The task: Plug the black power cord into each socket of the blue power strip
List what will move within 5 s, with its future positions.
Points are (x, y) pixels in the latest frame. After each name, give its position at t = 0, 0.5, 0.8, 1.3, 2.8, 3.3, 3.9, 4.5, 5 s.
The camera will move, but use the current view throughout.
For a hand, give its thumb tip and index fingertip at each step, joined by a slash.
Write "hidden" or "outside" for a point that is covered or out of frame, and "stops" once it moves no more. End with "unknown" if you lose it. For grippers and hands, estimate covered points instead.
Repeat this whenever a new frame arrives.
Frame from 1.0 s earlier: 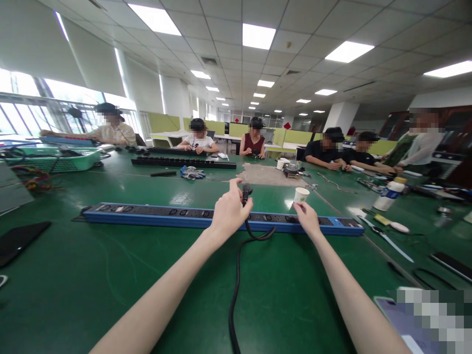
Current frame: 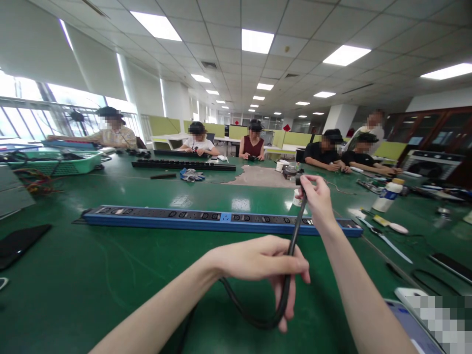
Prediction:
black power cord: (269, 324) (249, 317) (248, 330) (246, 332) (231, 251) (234, 248) (229, 251) stops
left hand: (311, 264)/(317, 291) (234, 213)/(235, 210) (231, 220)/(234, 211) stops
right hand: (303, 177)/(303, 178) (261, 210)/(264, 212) (256, 214)/(258, 213) (256, 215)/(257, 213) (281, 208)/(286, 212) (280, 207)/(284, 213) (277, 206)/(280, 206) (273, 208)/(278, 205) (280, 202)/(283, 205)

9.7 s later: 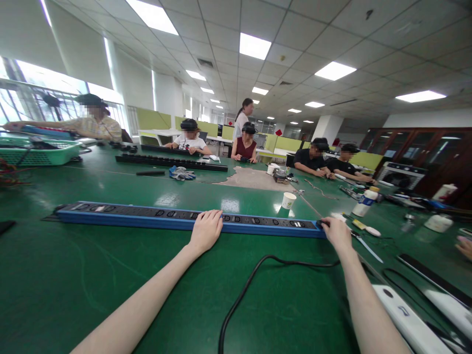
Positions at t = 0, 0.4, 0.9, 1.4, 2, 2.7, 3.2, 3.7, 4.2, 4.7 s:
black power cord: (267, 257) (266, 257) (266, 257) (258, 258) (279, 252) (279, 251) (279, 253) (285, 255) (291, 256) (291, 256)
right hand: (325, 223)/(323, 220) (324, 224)/(322, 222) (326, 221)/(326, 218) (332, 232)/(325, 224) (332, 215)/(338, 221) (322, 217)/(328, 219) (324, 218)/(328, 223) unknown

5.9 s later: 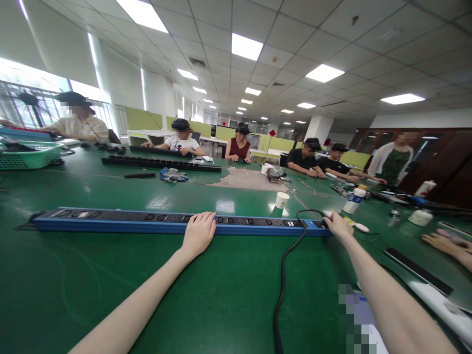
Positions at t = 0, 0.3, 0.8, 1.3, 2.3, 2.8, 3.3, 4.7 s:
black power cord: (285, 256) (285, 254) (262, 250) (237, 256) (186, 264) (183, 261) (182, 262) (217, 242)
left hand: (215, 222)/(218, 214) (215, 221)/(218, 213) (231, 205)/(238, 181) (201, 193)/(203, 186) (111, 203)/(94, 207) (106, 208)/(95, 205) (109, 211)/(98, 209) (119, 201)/(128, 200)
right hand: (325, 217)/(331, 221) (322, 194)/(325, 195) (247, 200)/(241, 186) (267, 211)/(265, 208) (282, 222)/(277, 219) stops

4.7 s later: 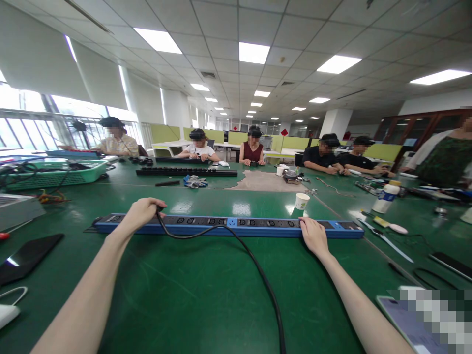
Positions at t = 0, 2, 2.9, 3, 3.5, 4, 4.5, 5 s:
black power cord: (242, 243) (202, 257) (208, 254) (208, 254) (208, 254) (208, 255) (208, 252) (211, 246)
left hand: (159, 206)/(165, 206) (167, 211)/(163, 210) (172, 209)/(166, 210) (172, 209)/(166, 209) (173, 209)/(166, 209) (176, 211)/(170, 210) (176, 211)/(169, 213) (172, 190)/(168, 185)

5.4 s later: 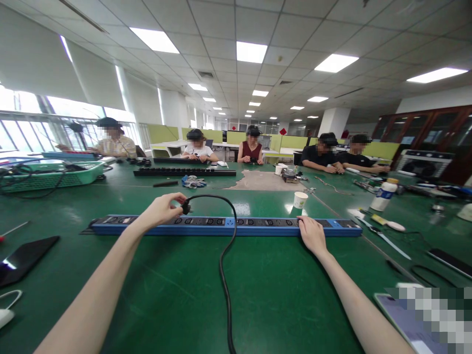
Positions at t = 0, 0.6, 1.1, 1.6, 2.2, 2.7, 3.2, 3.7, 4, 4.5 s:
black power cord: (227, 247) (229, 256) (230, 258) (231, 258) (232, 257) (232, 258) (236, 258) (236, 258) (235, 260) (240, 255)
left hand: (184, 210)/(188, 203) (193, 218)/(199, 214) (191, 221)/(204, 219) (200, 220)/(203, 216) (203, 199)/(196, 200) (229, 219)/(225, 218) (234, 220)/(229, 222) (235, 221)/(230, 220) (234, 221)/(228, 218) (240, 209)/(238, 198)

